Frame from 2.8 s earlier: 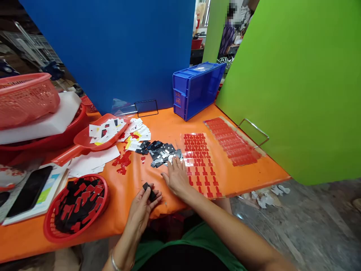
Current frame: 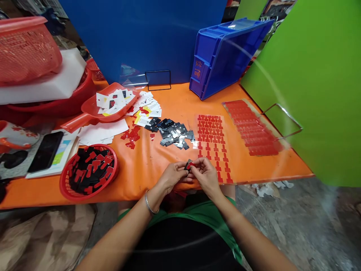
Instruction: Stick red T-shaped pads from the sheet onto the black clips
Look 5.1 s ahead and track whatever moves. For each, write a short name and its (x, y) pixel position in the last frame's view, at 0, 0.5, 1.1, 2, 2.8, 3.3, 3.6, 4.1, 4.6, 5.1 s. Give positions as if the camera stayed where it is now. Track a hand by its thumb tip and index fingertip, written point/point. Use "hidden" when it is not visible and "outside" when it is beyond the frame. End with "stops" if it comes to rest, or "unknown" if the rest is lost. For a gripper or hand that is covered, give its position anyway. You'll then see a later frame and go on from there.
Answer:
black clip: (188, 165) (187, 165) (188, 164) (188, 164) (111, 156) hidden hidden hidden hidden hidden
red T-shaped pad: (192, 165) (191, 165) (191, 163) (190, 161) (113, 154) hidden hidden hidden hidden hidden
black clip: hidden hidden hidden hidden hidden hidden hidden (162, 161) (157, 162) (149, 158)
left hand: (190, 172)/(194, 166) (192, 172)/(194, 166) (192, 167)/(193, 166) (193, 167)/(195, 165) (104, 157)/(112, 150) (130, 166)/(135, 161) (155, 178)/(161, 176) (159, 163)/(161, 160) (157, 162)/(159, 160) (151, 160)/(152, 159)
right hand: (190, 165)/(195, 165) (190, 165)/(194, 165) (192, 165)/(193, 165) (190, 160)/(194, 162) (188, 164)/(189, 167) (178, 142)/(177, 143) (174, 136)/(175, 135) (166, 160)/(162, 159) (175, 150)/(182, 139) (173, 143)/(182, 135)

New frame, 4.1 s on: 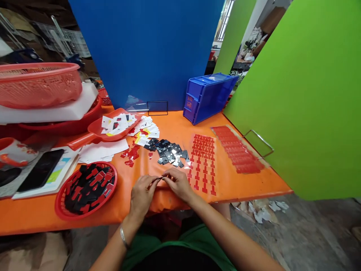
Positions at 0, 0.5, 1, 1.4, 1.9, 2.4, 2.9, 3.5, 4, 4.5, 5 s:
black clip: (161, 178) (156, 179) (149, 175) (149, 177) (152, 179) (170, 167) (187, 164) (192, 146) (192, 146) (192, 147) (184, 159)
left hand: (158, 180)/(160, 176) (156, 179)/(157, 177) (150, 177)/(151, 176) (151, 177)/(151, 176) (154, 179)/(154, 178) (171, 170)/(168, 170) (190, 164)/(186, 166) (195, 146)/(193, 146) (195, 147)/(193, 146) (194, 147)/(192, 146) (186, 161)/(185, 160)
right hand: (165, 176)/(162, 175) (172, 168)/(179, 158) (171, 162)/(179, 154) (171, 171)/(166, 167) (165, 178)/(160, 169) (201, 183)/(199, 173) (209, 171)/(206, 172) (200, 153)/(199, 153) (199, 152)/(198, 153) (202, 151)/(201, 152) (197, 162)/(200, 162)

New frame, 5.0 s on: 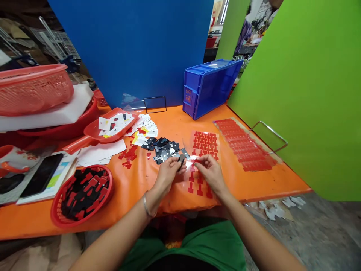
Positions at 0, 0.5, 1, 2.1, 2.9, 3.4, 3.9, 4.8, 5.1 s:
black clip: (181, 159) (170, 181) (170, 181) (171, 180) (172, 181) (171, 182) (170, 185) hidden hidden
red T-shaped pad: (193, 160) (175, 181) (175, 181) (176, 181) (173, 178) (173, 178) (172, 182) hidden hidden
black clip: hidden hidden hidden hidden hidden hidden hidden (173, 164) (158, 186)
left hand: (184, 161)/(182, 160) (174, 186)/(173, 180) (174, 186)/(173, 180) (174, 185)/(173, 180) (173, 185)/(173, 181) (174, 184)/(173, 181) (173, 186)/(174, 183) (136, 186)/(140, 181) (161, 186)/(158, 176)
right hand: (195, 161)/(199, 161) (174, 182)/(177, 181) (173, 182)/(177, 181) (173, 182)/(176, 181) (176, 178)/(177, 180) (175, 177)/(181, 175) (171, 179)/(174, 183) (177, 166)/(178, 169) (163, 185)/(168, 186)

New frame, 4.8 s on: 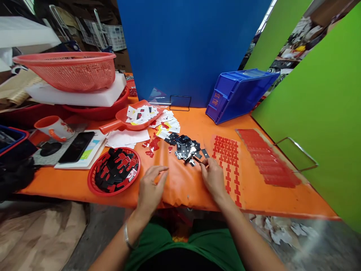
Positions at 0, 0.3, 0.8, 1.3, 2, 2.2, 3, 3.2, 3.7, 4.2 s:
black clip: (197, 160) (185, 177) (194, 179) (192, 182) (211, 162) (215, 154) (220, 152) (221, 152) (208, 179) (204, 180)
red T-shaped pad: hidden hidden hidden hidden hidden hidden (230, 154) (238, 154) (216, 179) (209, 182)
left hand: (167, 173)/(169, 169) (187, 179)/(184, 169) (192, 177)/(189, 181) (193, 184)/(189, 179) (214, 162)/(211, 163) (217, 155)/(216, 154) (221, 152)/(223, 152) (223, 153)/(224, 152) (213, 182)/(210, 176) (204, 187)/(206, 181)
right hand: (202, 164)/(202, 167) (191, 177)/(193, 180) (199, 178)/(197, 179) (197, 180)/(196, 183) (228, 157)/(227, 157) (228, 157)/(226, 156) (232, 156)/(230, 157) (238, 153)/(237, 155) (218, 175)/(221, 176) (207, 180)/(211, 181)

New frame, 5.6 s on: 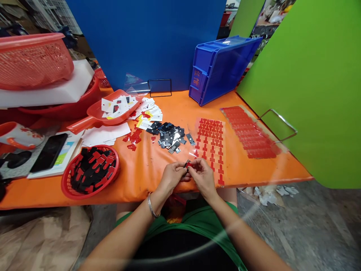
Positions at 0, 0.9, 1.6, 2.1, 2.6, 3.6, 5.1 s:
black clip: (187, 164) (186, 165) (129, 151) hidden hidden hidden hidden
red T-shaped pad: (191, 164) (188, 163) (131, 149) hidden hidden hidden hidden
black clip: hidden hidden hidden (172, 151) (170, 158) (212, 137) (182, 166)
left hand: (188, 168)/(189, 166) (190, 168)/(190, 167) (125, 155)/(128, 149) (128, 164)/(130, 160) (170, 154)/(170, 156) (214, 138)/(215, 137) (185, 174)/(187, 166)
right hand: (189, 166)/(191, 166) (190, 161)/(198, 158) (184, 156)/(182, 158) (173, 147)/(178, 146) (202, 151)/(202, 152) (222, 141)/(218, 141) (183, 168)/(189, 166)

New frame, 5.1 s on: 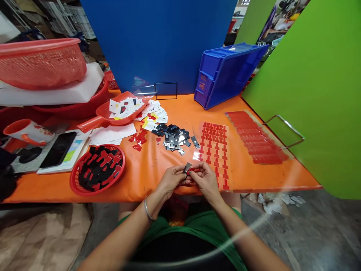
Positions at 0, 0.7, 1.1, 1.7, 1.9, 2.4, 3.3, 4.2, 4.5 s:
black clip: (187, 168) (186, 168) (186, 168) (186, 168) (187, 167) (187, 169) (186, 172) (171, 161) hidden
red T-shaped pad: (193, 169) (192, 168) (191, 168) (192, 167) (192, 167) (189, 167) (188, 167) (173, 158) hidden
left hand: (190, 175)/(192, 168) (189, 177)/(192, 168) (189, 176)/(193, 168) (190, 175)/(193, 168) (191, 171)/(193, 169) (188, 172)/(192, 169) (190, 171)/(193, 170) (174, 163)/(174, 162) (102, 155)/(102, 150)
right hand: (189, 170)/(194, 169) (188, 169)/(194, 167) (187, 169)/(193, 168) (187, 169)/(193, 168) (188, 168)/(193, 168) (191, 165)/(192, 167) (190, 164)/(196, 160) (189, 161)/(187, 168) (178, 154)/(177, 157)

